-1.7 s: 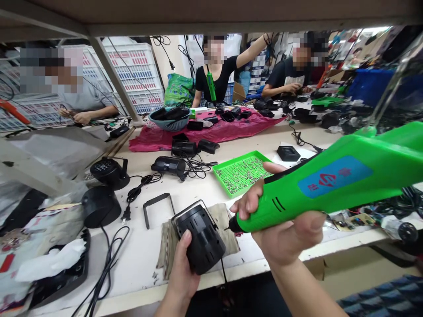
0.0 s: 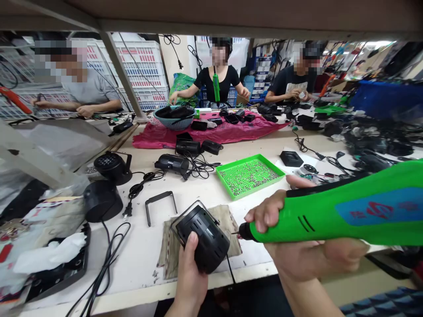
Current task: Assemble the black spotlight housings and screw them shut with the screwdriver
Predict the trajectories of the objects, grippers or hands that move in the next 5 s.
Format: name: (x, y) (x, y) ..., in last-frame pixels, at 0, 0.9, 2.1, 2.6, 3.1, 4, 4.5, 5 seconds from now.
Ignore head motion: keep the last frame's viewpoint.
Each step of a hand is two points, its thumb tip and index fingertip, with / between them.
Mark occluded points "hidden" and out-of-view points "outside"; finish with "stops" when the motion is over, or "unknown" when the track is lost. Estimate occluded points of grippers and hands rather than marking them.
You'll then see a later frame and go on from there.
green electric screwdriver: (354, 211) (336, 228) hidden hidden (202, 153) stops
black spotlight housing body: (201, 241) (201, 242) hidden hidden (208, 223) (201, 228) stops
black spotlight housing cover: (204, 238) (204, 238) hidden hidden (211, 215) (233, 204) (238, 213) (247, 213)
right hand: (377, 253)/(292, 182) (328, 274)/(266, 199) unknown

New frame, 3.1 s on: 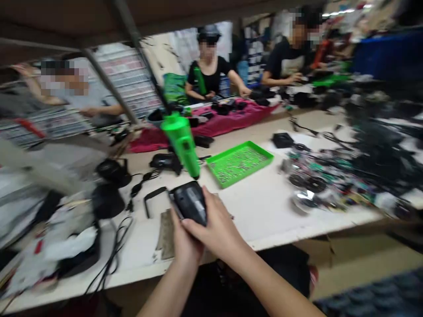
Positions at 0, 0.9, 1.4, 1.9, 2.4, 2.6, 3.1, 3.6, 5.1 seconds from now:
black spotlight housing body: (187, 210) (185, 216) (187, 215) (186, 216) (186, 218) (186, 218) (192, 219) (183, 218) (196, 217)
black spotlight housing cover: (191, 203) (214, 189) (222, 198) (232, 198) (246, 203) (237, 203) stops
black pattern disc and motor module: hidden (185, 219) (186, 216) (186, 216) (186, 218) (186, 218) (192, 219) (182, 219) (196, 219)
left hand: (172, 204)/(194, 197) (168, 208)/(186, 205) (170, 208)/(190, 203) (169, 210)/(189, 202) (168, 211)/(189, 204) (168, 212)/(187, 204) (169, 209)/(177, 201) (183, 247)/(183, 232) (196, 242)/(192, 218)
right hand: (184, 219)/(201, 185) (206, 191)/(208, 185) (221, 194)/(216, 197) (227, 197)/(225, 197) (236, 213)/(249, 187) (228, 215)/(234, 196) (197, 237)/(206, 209) (199, 247)/(210, 221) (209, 244)/(208, 245)

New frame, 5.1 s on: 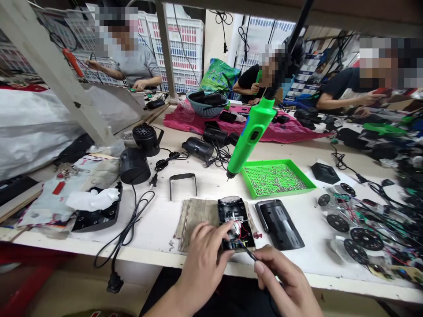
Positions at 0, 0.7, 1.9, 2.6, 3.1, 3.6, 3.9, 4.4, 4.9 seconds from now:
small circuit board with black power cord: (239, 244) (264, 253) (248, 251) (242, 244) (242, 243) (237, 238) (236, 242) stops
left hand: (228, 249)/(236, 223) (233, 237)/(245, 238) (222, 228)/(224, 217) (224, 236)/(226, 243) (228, 241)/(237, 242) (221, 236)/(229, 232) (226, 236)/(235, 239) (227, 224)/(232, 228) (227, 238)/(230, 232)
right hand: (257, 262)/(251, 261) (285, 251)/(278, 254) (262, 240)/(252, 245) (254, 234)/(249, 236) (254, 237)/(248, 236) (245, 235)/(241, 237) (243, 238)/(239, 243) (249, 240)/(246, 243) (247, 240)/(244, 249)

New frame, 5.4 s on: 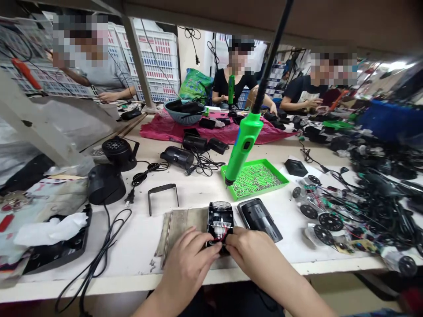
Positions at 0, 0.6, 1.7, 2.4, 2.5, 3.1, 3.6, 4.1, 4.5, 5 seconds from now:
black spotlight housing body: (220, 225) (212, 222) (209, 219) (209, 222) (209, 220) (210, 219) (209, 219) (207, 221) (211, 218) (215, 223)
black spotlight housing cover: (260, 220) (258, 222) (245, 190) stops
black pattern disc and motor module: (220, 228) (212, 223) (208, 219) (208, 222) (209, 220) (210, 221) (209, 221) (207, 223) (211, 222) (215, 228)
small circuit board with black power cord: (221, 245) (218, 241) (217, 235) (217, 237) (219, 235) (219, 237) (217, 236) (216, 237) (217, 235) (219, 242)
left hand: (212, 250)/(223, 246) (210, 246)/(217, 238) (210, 243)/(215, 237) (211, 246)/(217, 239) (211, 245)/(217, 238) (213, 244)/(220, 237) (212, 244)/(219, 238) (211, 247)/(218, 240) (210, 241)/(217, 239) (208, 256)/(220, 248)
right hand: (233, 240)/(229, 249) (266, 250)/(269, 230) (235, 270)/(235, 270) (240, 225)/(234, 226) (237, 231)/(233, 233) (235, 232)/(231, 238) (230, 235)/(228, 239) (225, 238)/(222, 237) (233, 245)/(221, 235) (234, 248)/(225, 242)

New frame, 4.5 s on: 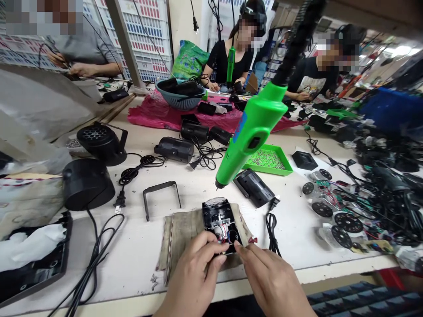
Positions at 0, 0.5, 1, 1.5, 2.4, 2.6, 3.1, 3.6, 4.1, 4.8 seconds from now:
black spotlight housing body: (221, 225) (225, 231) (224, 229) (226, 230) (227, 232) (227, 232) (222, 230) stops
black pattern disc and motor module: (221, 229) (226, 237) (224, 231) (226, 231) (227, 233) (227, 233) (222, 230) (222, 230) (220, 230) (238, 223)
small circuit board with black power cord: (229, 246) (232, 254) (231, 251) (231, 253) (232, 254) (232, 254) (229, 252) (229, 252) (224, 251) (226, 249)
left hand: (222, 253)/(229, 249) (219, 271)/(234, 261) (219, 264)/(231, 254) (219, 264)/(232, 257) (218, 267)/(232, 259) (218, 265)/(232, 257) (217, 264)/(221, 249) (213, 256)/(203, 225) (221, 251)/(199, 216) (222, 254)/(212, 221)
right hand: (250, 260)/(233, 245) (252, 264)/(240, 255) (254, 243)/(247, 238) (240, 220)/(235, 222) (241, 222)/(236, 220) (242, 221)/(238, 223) (246, 229)/(241, 231) (244, 228)/(240, 229) (236, 223)/(234, 229) (262, 237)/(250, 242)

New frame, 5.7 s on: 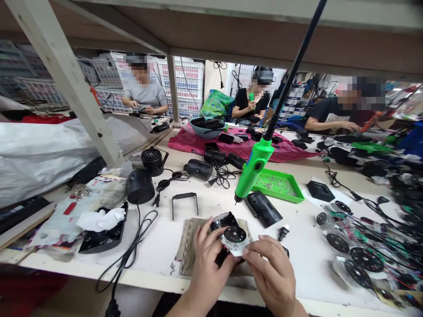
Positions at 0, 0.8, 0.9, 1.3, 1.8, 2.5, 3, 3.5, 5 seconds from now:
green electric screwdriver: (254, 169) (243, 167) (242, 166) (280, 183) (297, 199) (341, 243) (343, 241) (353, 215) (231, 168)
black pattern disc and motor module: (235, 238) (225, 251) (225, 253) (228, 250) (239, 250) (239, 251) (239, 250) (239, 249) (290, 204)
left hand: (235, 254)/(233, 237) (216, 253)/(224, 232) (218, 255)/(225, 235) (221, 252)/(227, 238) (223, 254)/(234, 239) (219, 254)/(235, 239) (219, 254)/(235, 239) (225, 250)/(235, 237) (240, 261)/(237, 224)
right hand: (255, 256)/(244, 258) (257, 164)/(235, 160) (255, 161)/(232, 161) (308, 179)/(264, 174) unknown

